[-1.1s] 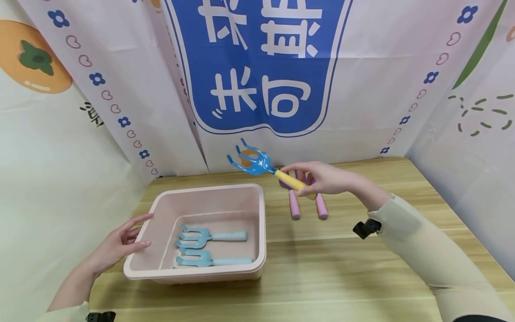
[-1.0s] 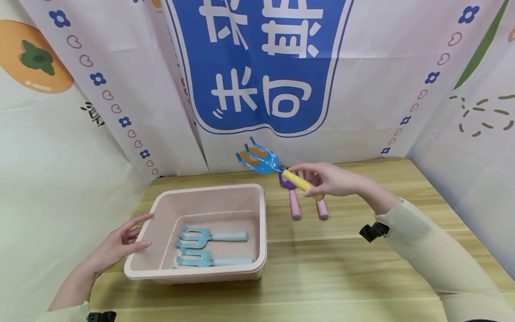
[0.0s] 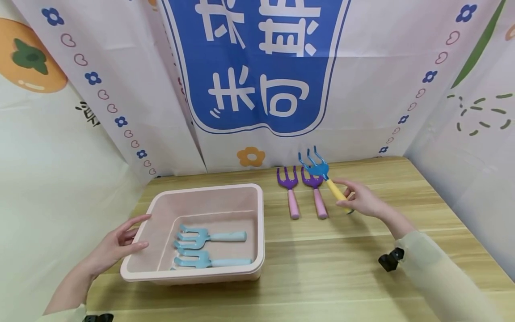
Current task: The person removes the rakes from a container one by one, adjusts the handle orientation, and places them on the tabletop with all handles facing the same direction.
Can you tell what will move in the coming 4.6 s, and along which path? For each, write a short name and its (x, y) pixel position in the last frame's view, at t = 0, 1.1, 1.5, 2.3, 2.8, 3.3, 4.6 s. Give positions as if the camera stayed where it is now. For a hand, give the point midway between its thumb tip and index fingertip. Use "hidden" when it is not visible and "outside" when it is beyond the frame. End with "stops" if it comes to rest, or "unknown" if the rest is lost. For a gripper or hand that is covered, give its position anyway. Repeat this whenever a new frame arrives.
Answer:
blue rake with yellow handle: (328, 181) (343, 187) stops
right hand: (328, 192) (339, 195) (338, 195) (338, 195) (336, 190) (312, 188) (222, 197)

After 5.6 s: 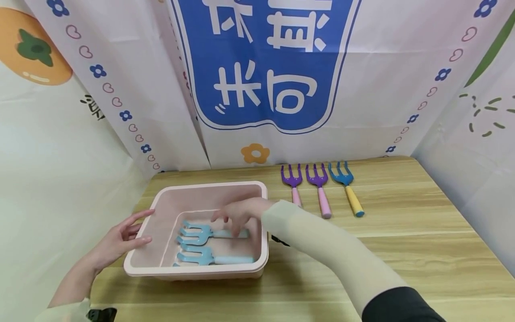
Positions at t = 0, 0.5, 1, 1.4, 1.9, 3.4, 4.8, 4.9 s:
light blue rake: (214, 233) (214, 233) (214, 233) (214, 233) (214, 233) (217, 231) (218, 204) (221, 201)
right hand: (216, 229) (219, 234) (225, 233) (225, 233) (225, 230) (221, 228) (226, 204) (230, 202)

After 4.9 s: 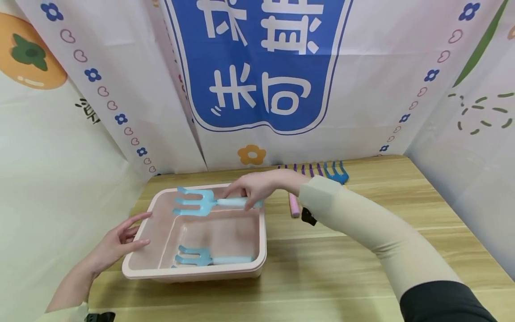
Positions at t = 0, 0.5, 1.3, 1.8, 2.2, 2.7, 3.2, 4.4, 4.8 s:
light blue rake: (218, 202) (247, 179) (315, 173) (339, 178) (355, 177) (371, 183) (374, 186) (368, 182) (368, 182)
right hand: (227, 203) (257, 187) (320, 183) (343, 190) (356, 189) (369, 195) (372, 196) (365, 190) (364, 185)

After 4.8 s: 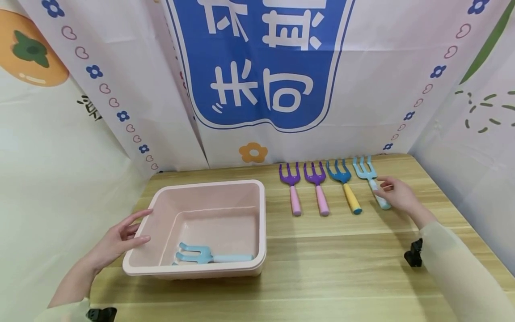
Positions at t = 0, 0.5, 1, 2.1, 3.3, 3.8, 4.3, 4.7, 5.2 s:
light blue rake: (214, 258) (214, 258) (214, 258) (214, 258) (214, 258) (214, 256) (216, 242) stops
right hand: (367, 184) (346, 180) (307, 173) (209, 204) (207, 249) (211, 252) (209, 238) (221, 237) (227, 239)

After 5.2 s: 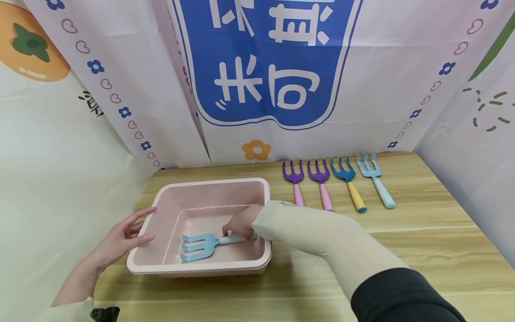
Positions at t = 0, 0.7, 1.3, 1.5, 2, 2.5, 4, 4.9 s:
light blue rake: (220, 241) (214, 233) (214, 218) (214, 211) (232, 185) (274, 173) (393, 172) (411, 173)
right hand: (231, 237) (226, 228) (227, 216) (226, 208) (247, 190) (287, 183) (392, 187) (409, 184)

